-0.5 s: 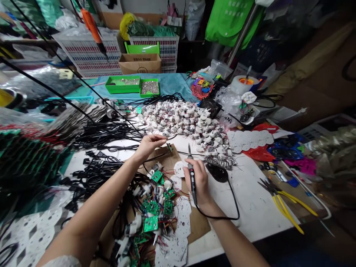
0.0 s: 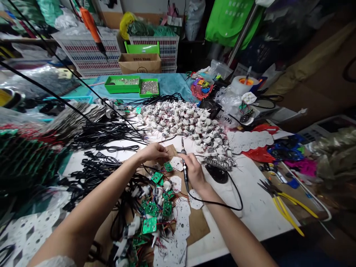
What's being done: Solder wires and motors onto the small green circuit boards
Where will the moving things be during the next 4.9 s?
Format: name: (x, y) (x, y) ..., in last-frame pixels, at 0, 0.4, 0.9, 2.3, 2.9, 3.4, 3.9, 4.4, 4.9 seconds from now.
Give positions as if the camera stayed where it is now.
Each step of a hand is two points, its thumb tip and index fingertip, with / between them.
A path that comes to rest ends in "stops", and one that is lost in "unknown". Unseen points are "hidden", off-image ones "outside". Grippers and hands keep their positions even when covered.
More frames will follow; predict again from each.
soldering iron: (185, 169) (196, 201) (242, 220) (209, 205) (192, 190) (191, 190) (193, 188) stops
small green circuit board with cord: (168, 167) (171, 177) (173, 150) (157, 177) (156, 175) stops
left hand: (173, 157)/(166, 159) (177, 167)/(173, 171) (167, 136)/(164, 140) (172, 160)/(169, 162) (169, 160)/(168, 163) (169, 161)/(169, 163) (168, 161)/(168, 163) (170, 158)/(169, 161) (170, 157)/(169, 161)
right hand: (187, 161)/(177, 155) (193, 190)/(187, 181) (229, 198)/(226, 189) (200, 188)/(196, 181) (184, 178)/(180, 172) (182, 178)/(178, 173) (185, 178)/(182, 172) stops

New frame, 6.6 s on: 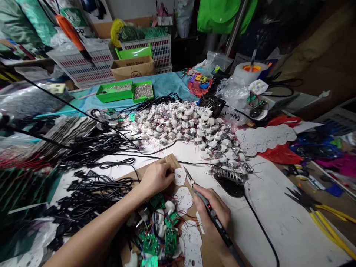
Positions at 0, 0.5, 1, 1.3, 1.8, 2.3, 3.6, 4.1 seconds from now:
soldering iron: (210, 210) (216, 208) (216, 210) (219, 212) (218, 211) (219, 212) (207, 212) (206, 211)
small green circuit board with cord: (157, 200) (158, 200) (166, 186) (166, 186) (166, 186) (166, 186) hidden hidden
small white motor with wires: hidden hidden (156, 135) (163, 152) (159, 161) (156, 181) hidden hidden
left hand: (169, 173)/(170, 174) (173, 173)/(172, 170) (165, 141)/(161, 138) (164, 152)/(167, 148) (162, 167)/(163, 168) (169, 171)/(167, 167) (172, 174)/(172, 178) (172, 174)/(172, 178)
right hand: (198, 196)/(193, 188) (206, 198)/(200, 189) (205, 197)/(200, 189) (205, 197)/(199, 189) (206, 197)/(200, 189) (206, 197)/(200, 188) (196, 198)/(190, 191) (195, 198)/(189, 190)

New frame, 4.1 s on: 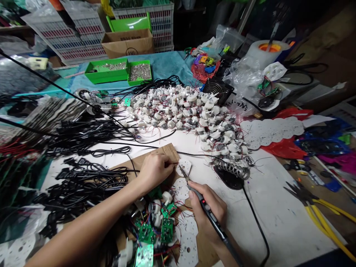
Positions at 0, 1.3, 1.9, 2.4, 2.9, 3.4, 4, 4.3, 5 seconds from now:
soldering iron: (205, 205) (204, 203) (207, 203) (204, 202) (203, 203) (203, 203) (219, 209) (291, 228) (270, 175)
left hand: (169, 164)/(170, 168) (169, 164)/(170, 168) (170, 162)/(171, 166) (171, 165)/(171, 168) (170, 165)/(171, 168) (170, 165)/(171, 167) (156, 167)/(155, 170) (158, 165)/(155, 167) outside
right hand: (194, 191)/(188, 183) (193, 189)/(188, 181) (197, 189)/(191, 181) (193, 190)/(188, 182) (191, 189)/(186, 182) (193, 189)/(187, 182) (211, 199)/(204, 190) (316, 238)/(283, 212) (233, 210)/(230, 194)

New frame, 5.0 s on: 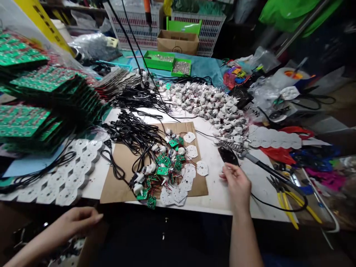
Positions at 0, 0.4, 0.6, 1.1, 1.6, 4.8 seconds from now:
left hand: (106, 210)/(98, 222) (117, 205)/(118, 204) (114, 199)/(116, 203) (126, 195)/(124, 202) (119, 189)/(122, 194) unknown
right hand: (225, 164)/(226, 163) (197, 166)/(196, 164) (196, 166)/(195, 164) (179, 129)/(178, 131) (159, 131)/(164, 126) (106, 223)/(103, 227)

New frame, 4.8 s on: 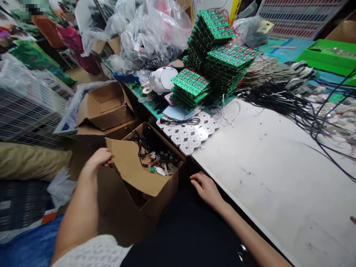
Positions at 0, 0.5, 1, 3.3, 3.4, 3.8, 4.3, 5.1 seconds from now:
brown cardboard sheet: hidden hidden (261, 145) (289, 179) stops
green circuit board panel with red wires: (234, 54) (234, 54) (234, 54) (293, 42) (294, 121) (291, 176) (298, 185) (307, 188)
right hand: (193, 179)/(189, 180) (202, 194)/(197, 196) outside/(324, 230) outside outside (331, 198)/(328, 192) (324, 197)/(329, 188) outside

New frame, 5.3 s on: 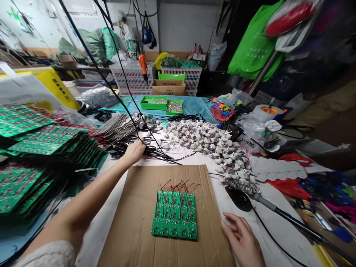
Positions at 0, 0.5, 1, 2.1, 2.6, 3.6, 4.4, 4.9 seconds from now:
soldering iron: (275, 209) (275, 209) (280, 209) outside (268, 246) (268, 250) outside outside
bundled black power cord: hidden (121, 152) (107, 159) hidden (112, 204) (110, 207) (103, 208) (102, 207)
left hand: (146, 156)/(145, 148) (137, 159)/(138, 158) (124, 152)/(132, 152) unknown
right hand: (223, 220)/(223, 216) (262, 210)/(270, 205) (260, 195)/(255, 186) (286, 230)/(277, 218) (251, 217)/(251, 212) (247, 218)/(250, 214) (180, 260)/(179, 252) (172, 262)/(171, 254)

